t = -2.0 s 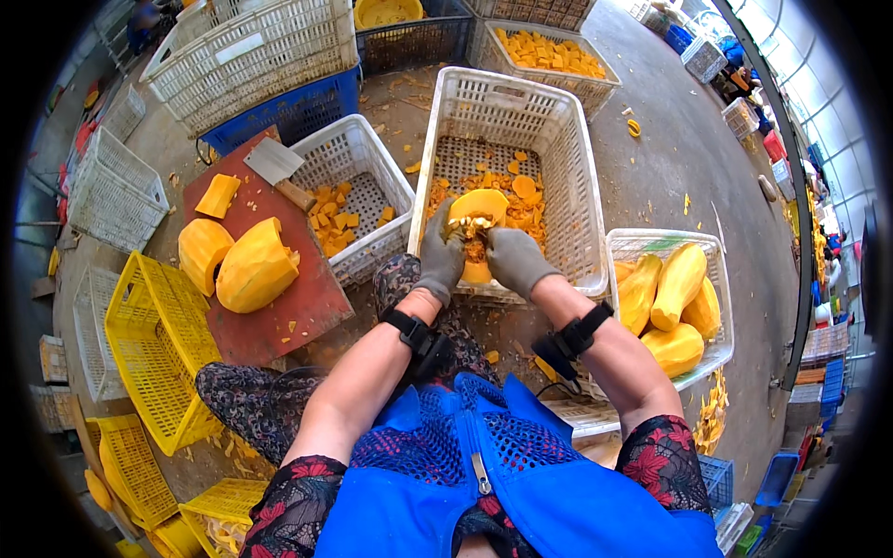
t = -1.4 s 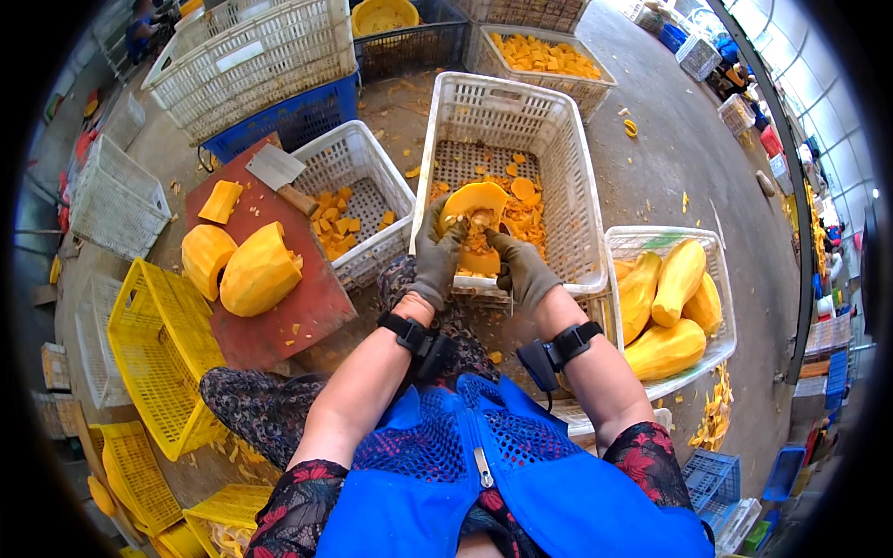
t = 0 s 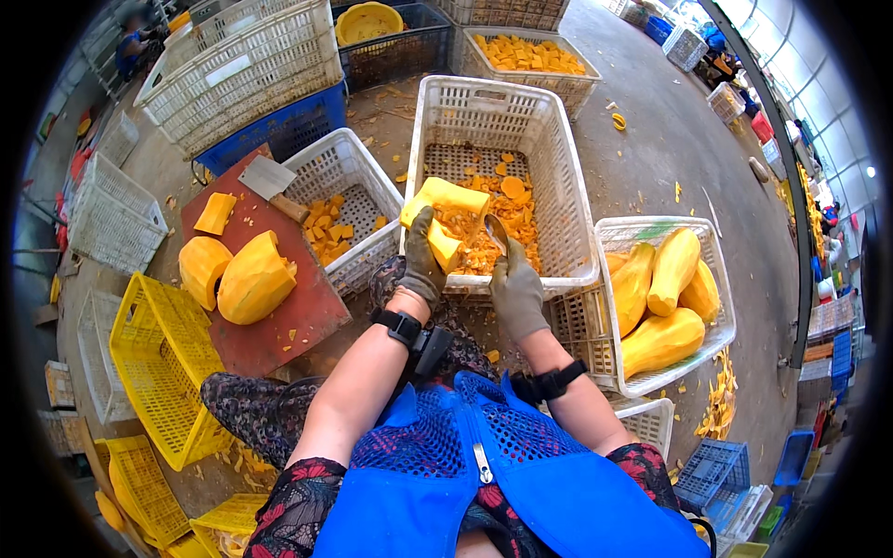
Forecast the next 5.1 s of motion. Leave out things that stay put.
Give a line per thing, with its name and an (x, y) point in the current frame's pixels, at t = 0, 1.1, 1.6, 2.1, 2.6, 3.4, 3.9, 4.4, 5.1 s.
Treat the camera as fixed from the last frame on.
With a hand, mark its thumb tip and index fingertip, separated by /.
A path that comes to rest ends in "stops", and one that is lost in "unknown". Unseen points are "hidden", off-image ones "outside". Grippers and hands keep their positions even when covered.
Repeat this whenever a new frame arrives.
hollow peeled pumpkin piece: (444, 213) (445, 210) (445, 212) (455, 210) (461, 200) (459, 189) (460, 194) (460, 195) (439, 199)
metal spoon: (495, 236) (471, 239) (481, 222) hidden hidden (504, 249) (478, 227) (479, 227) (530, 218)
left hand: (429, 209)/(443, 203) (426, 204)/(444, 197) (425, 206)/(448, 199) (442, 210)/(455, 204) (450, 195)/(460, 187) (446, 188)/(454, 178) (447, 192)/(456, 181) (444, 191)/(454, 180) (420, 190)/(437, 178)
right hand: (501, 263)/(508, 241) (483, 260)/(482, 247) (487, 253)/(495, 228) (475, 241)/(477, 237) (509, 249)/(505, 242) (523, 258)/(519, 256) (494, 241)/(495, 239) (478, 237)/(474, 231) (529, 230)/(525, 233)

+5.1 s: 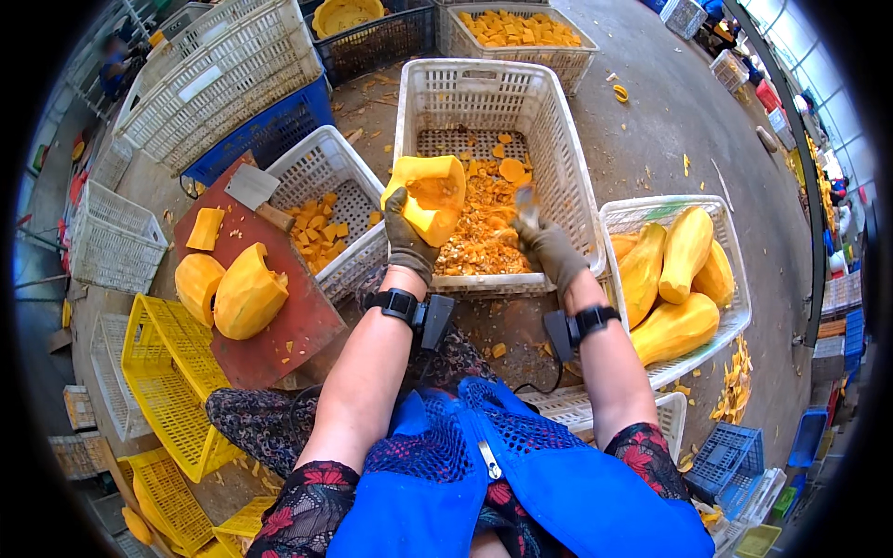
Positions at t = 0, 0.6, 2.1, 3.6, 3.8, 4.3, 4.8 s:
hollow peeled pumpkin piece: (427, 195) (451, 202) (437, 215) (429, 260) (438, 265) (420, 261) (401, 250)
metal spoon: (527, 209) (505, 208) (505, 201) hidden hidden (441, 272) (419, 270)
left hand: (404, 189)/(423, 173) (425, 190)/(451, 179) (426, 219)/(423, 201) (420, 256)/(406, 230) (426, 260)/(412, 236) (413, 257)/(399, 234) (384, 240)/(383, 223)
right hand: (527, 222)/(523, 225) (479, 223)/(483, 222) (469, 208)/(470, 215) (460, 288)/(459, 283) (455, 304)/(456, 299) (450, 283)/(454, 280) (433, 284)/(441, 279)

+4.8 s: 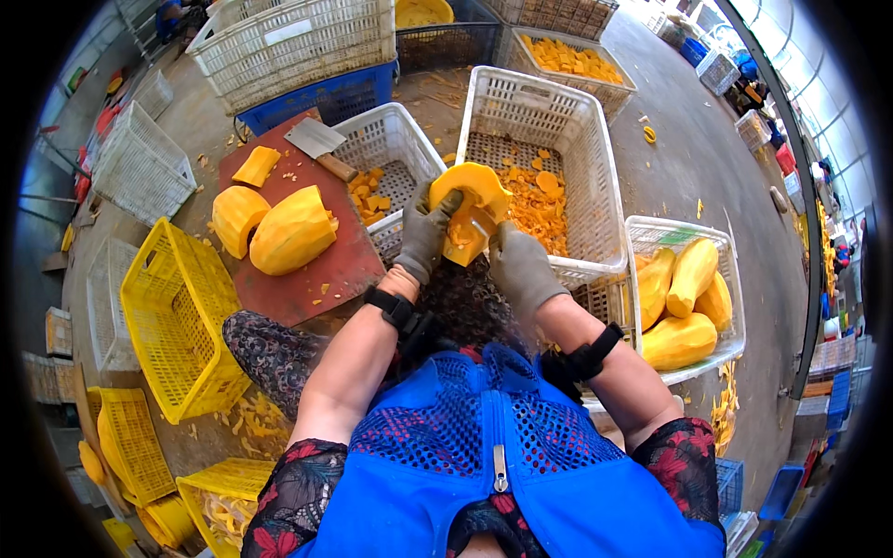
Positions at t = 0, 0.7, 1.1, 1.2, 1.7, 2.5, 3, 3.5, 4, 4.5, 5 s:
hollow peeled pumpkin piece: (470, 206) (451, 206) (450, 212) (448, 210) (459, 210) (514, 192) (490, 185) (480, 177) (472, 183) (438, 192) (436, 197)
metal spoon: (480, 229) hidden hidden hidden hidden (490, 239) (504, 225) (550, 206) (523, 182) (483, 232) (477, 221)
left hand: (460, 192)/(457, 182) (419, 189)/(433, 183) (432, 205)/(433, 184) (436, 206)/(434, 184) (455, 206)/(454, 183) (508, 199)/(505, 179) (486, 180)/(476, 165) (468, 174)/(461, 163) (463, 178)/(452, 163) (428, 195)/(412, 177) (418, 202)/(404, 170)
right hand: (492, 242)/(497, 242) (464, 232)/(465, 226) (465, 237)/(462, 230) (460, 242)/(459, 237) (486, 238)/(486, 232) (500, 235)/(500, 228) (514, 231)/(511, 222) (549, 213)/(552, 214) (519, 188)/(516, 181) (488, 238)/(490, 239) (478, 229)/(484, 229)

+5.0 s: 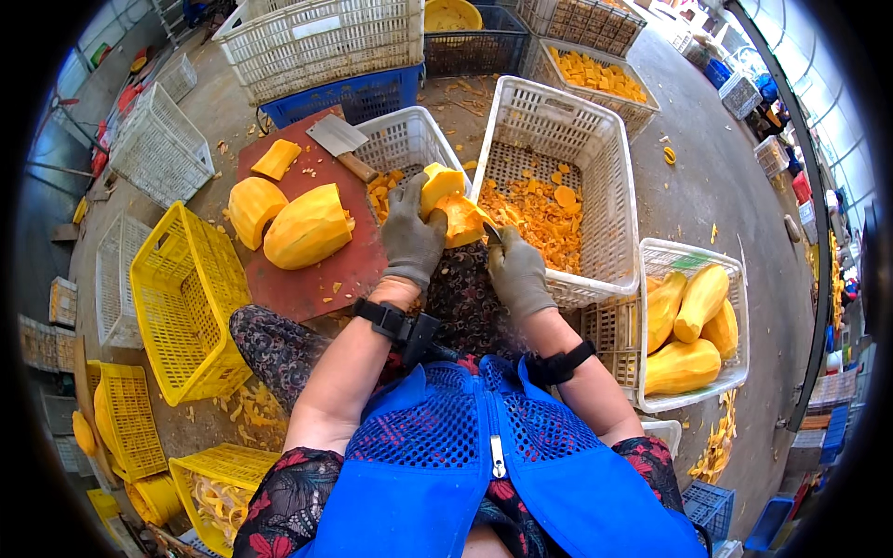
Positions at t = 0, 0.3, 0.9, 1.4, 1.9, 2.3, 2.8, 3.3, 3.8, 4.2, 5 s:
hollow peeled pumpkin piece: (453, 206) (454, 206) (457, 197) (453, 202) (429, 212) (433, 210) (432, 203) (423, 212) (392, 233) (288, 284) (311, 283)
metal spoon: (493, 233) (494, 259) (486, 218) (476, 302) (503, 215) (466, 208) (479, 206) (464, 184) (480, 147) (520, 186) (362, 205)
left hand: (435, 210)/(424, 177) (439, 217)/(427, 184) (452, 222)/(446, 186) (442, 225)/(431, 190) (415, 208)/(405, 196) (421, 209)/(407, 191) (419, 205)/(407, 190) (404, 207)/(398, 196) (364, 229)/(357, 220) (268, 283)/(263, 274) (316, 277)/(299, 265)
right hand: (493, 241)/(498, 241) (499, 263)/(503, 260) (493, 236)/(496, 235) (451, 254)/(447, 259) (500, 219)/(484, 228) (476, 220)/(470, 209) (480, 227)/(470, 217) (460, 188)/(465, 174) (470, 159)/(473, 161) (519, 189)/(523, 184) (365, 216)/(360, 212)

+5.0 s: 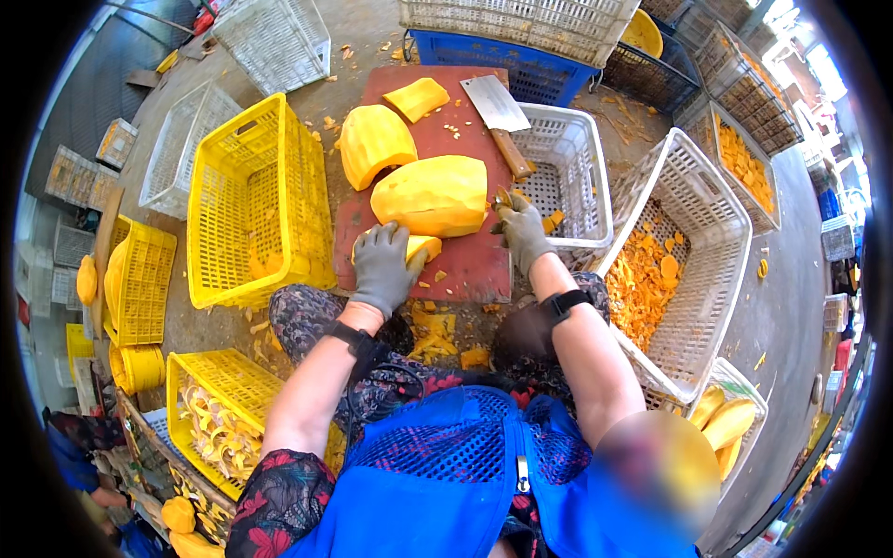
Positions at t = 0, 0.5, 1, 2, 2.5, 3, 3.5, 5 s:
hollow peeled pumpkin piece: (407, 250) (425, 254) (445, 250) (444, 265) (444, 265) (458, 262) (470, 256) (466, 254)
metal spoon: (504, 199) (498, 230) (483, 190) (452, 114) (444, 112) stops
cleaver with wooden handle: (498, 114) (498, 114) (498, 114) (498, 114) (501, 114) (533, 142) (506, 196) (512, 218)
left hand: (421, 252)/(407, 231) (457, 244)/(439, 226) (476, 247)/(457, 222) (430, 126)/(426, 130) (380, 212)/(381, 205) (448, 290)/(453, 237) (467, 292)/(459, 234) (455, 276)/(446, 220)
right hand: (499, 210)/(493, 201) (485, 195)/(485, 190) (663, 246)/(661, 239) (531, 183)/(540, 173) (508, 169)/(517, 152) (527, 217)/(534, 202) (515, 299)/(522, 271) (510, 294)/(520, 265)

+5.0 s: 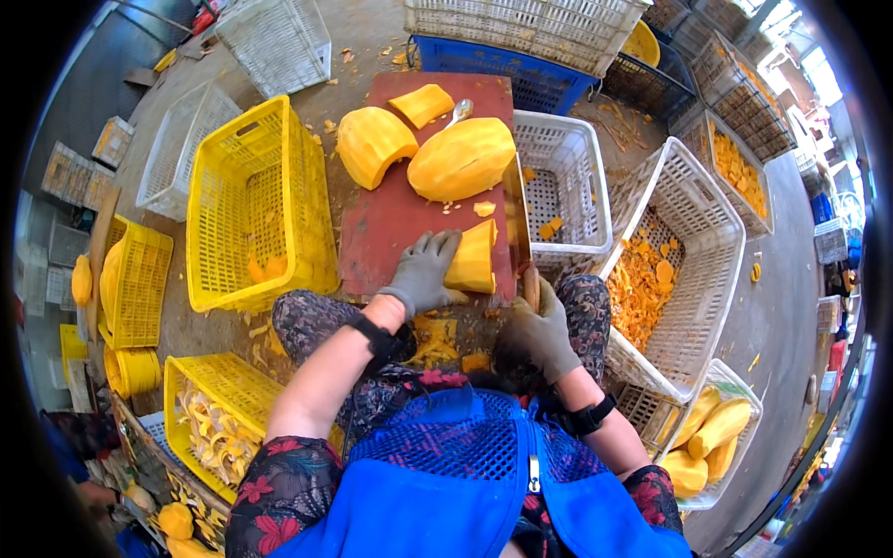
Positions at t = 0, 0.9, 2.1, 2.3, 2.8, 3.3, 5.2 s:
hollow peeled pumpkin piece: (470, 258) (441, 233) (445, 235) (438, 228) (426, 232) (428, 229) (402, 224)
cleaver with wooden handle: (519, 223) (459, 234) (444, 229) (455, 238) (403, 207) (419, 225) (535, 219)
left hand: (461, 280)/(452, 225) (432, 272)/(407, 227) (437, 273)/(411, 230) (430, 261)/(400, 222) (415, 264)/(387, 226) (415, 256)/(390, 222) (455, 246)/(436, 225)
right hand: (516, 297)/(524, 269) (488, 319)/(495, 287) (472, 291)/(478, 277) (480, 294)/(483, 280) (450, 296)/(455, 271) (443, 275)/(450, 269) (532, 289)/(518, 292)

